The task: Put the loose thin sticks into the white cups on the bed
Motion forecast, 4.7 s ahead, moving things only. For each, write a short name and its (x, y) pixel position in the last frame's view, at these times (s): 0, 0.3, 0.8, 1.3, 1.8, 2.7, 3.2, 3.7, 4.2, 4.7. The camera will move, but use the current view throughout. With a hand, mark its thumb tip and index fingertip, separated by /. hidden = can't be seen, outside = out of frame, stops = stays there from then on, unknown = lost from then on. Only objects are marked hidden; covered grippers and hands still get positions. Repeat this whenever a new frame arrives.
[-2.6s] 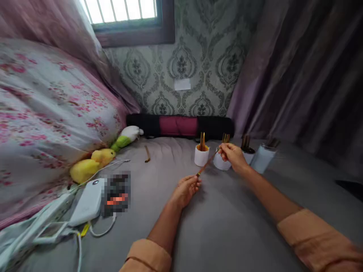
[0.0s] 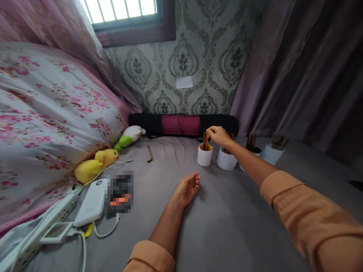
right hand: (207, 131)/(206, 135) (206, 132)/(205, 135) (206, 133)/(205, 134) (207, 133)/(208, 132) (207, 135)/(207, 134) (209, 135)/(210, 134) (213, 134)/(212, 136) (215, 137)/(213, 141) (210, 150)/(209, 158) (204, 164)/(203, 173)

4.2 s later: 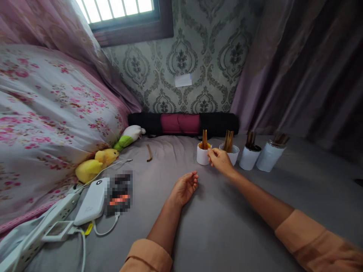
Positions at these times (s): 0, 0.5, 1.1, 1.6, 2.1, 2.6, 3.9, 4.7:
left hand: (194, 174)/(196, 173) (193, 174)/(196, 172) (193, 174)/(195, 172) (191, 176)/(194, 174) (191, 177)/(194, 175) (190, 171)/(192, 170) (148, 157)/(149, 157) (154, 158)/(152, 158)
right hand: (208, 149)/(207, 156) (202, 163)/(202, 172) (203, 166)/(201, 173) (204, 166)/(202, 173) stops

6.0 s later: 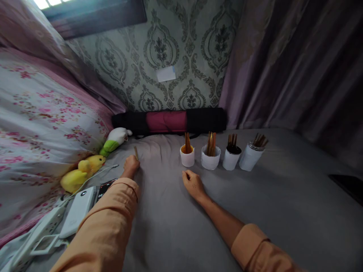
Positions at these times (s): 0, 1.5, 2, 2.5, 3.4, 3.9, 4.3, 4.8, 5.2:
thin golden stick with a small spoon tip: (137, 154) (137, 153) (137, 153) (138, 153) (142, 153) (153, 156) (163, 160) (168, 165) (169, 162)
left hand: (137, 162)/(136, 161) (138, 162)/(137, 162) (138, 161)/(138, 161) (140, 156)/(141, 157) (148, 157)/(148, 155) (159, 159)/(159, 158) (170, 166)/(171, 165) (179, 177)/(180, 175) (179, 181)/(181, 176)

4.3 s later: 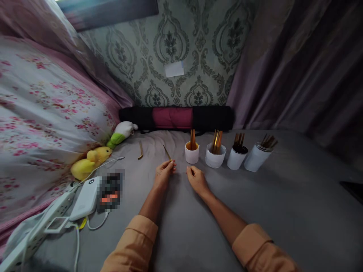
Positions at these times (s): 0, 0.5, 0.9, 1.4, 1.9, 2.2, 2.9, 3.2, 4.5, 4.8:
thin golden stick with a small spoon tip: (168, 155) (174, 160) (175, 157) (183, 157) (190, 161) (190, 161) (191, 162) (191, 163) (196, 161) (196, 163)
left hand: (174, 162)/(175, 161) (183, 173)/(184, 171) (183, 177)/(185, 172) (185, 178)/(189, 174) (186, 180)/(191, 176) (186, 181)/(192, 177) (186, 180)/(190, 179) (186, 181)/(189, 179) (189, 182)/(190, 178) (189, 183)/(190, 178)
right hand: (188, 167)/(187, 175) (188, 167)/(186, 172) (188, 167)/(185, 171) (190, 166)/(186, 168) (191, 165)/(187, 167) (191, 165)/(187, 167) (189, 167)/(187, 167) (190, 167)/(187, 167) (194, 166)/(191, 169) (195, 165)/(192, 166)

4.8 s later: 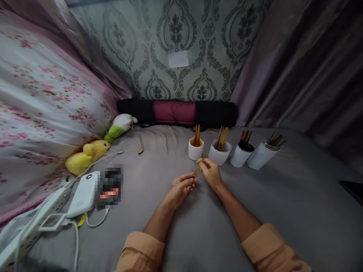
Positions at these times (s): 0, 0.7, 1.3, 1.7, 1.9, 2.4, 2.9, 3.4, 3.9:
thin golden stick with a small spoon tip: (202, 160) (203, 162) (205, 161) (205, 161) (205, 160) (213, 142) (209, 128) (203, 130) (200, 134)
left hand: (195, 180)/(195, 175) (195, 180)/(195, 176) (195, 180)/(195, 176) (194, 179)/(194, 175) (193, 177)/(194, 175) (189, 175)/(192, 174) stops
right hand: (201, 162)/(197, 163) (213, 148)/(208, 151) (219, 143)/(215, 146) (219, 142)/(215, 146) (219, 140)/(216, 144) (233, 119)/(229, 124) (223, 108)/(220, 111) (209, 115)/(206, 118) (204, 123)/(201, 126)

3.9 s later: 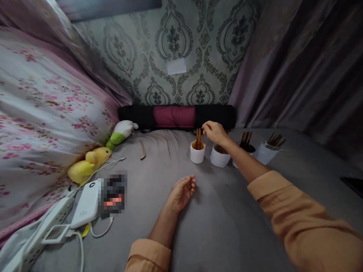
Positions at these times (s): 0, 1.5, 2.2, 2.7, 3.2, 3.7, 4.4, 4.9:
right hand: (204, 126)/(202, 130) (202, 130)/(199, 132) (203, 132)/(200, 133) (206, 130)/(203, 132) (207, 130)/(205, 134) (207, 137)/(205, 142) (197, 160)/(195, 168) (197, 164)/(195, 172)

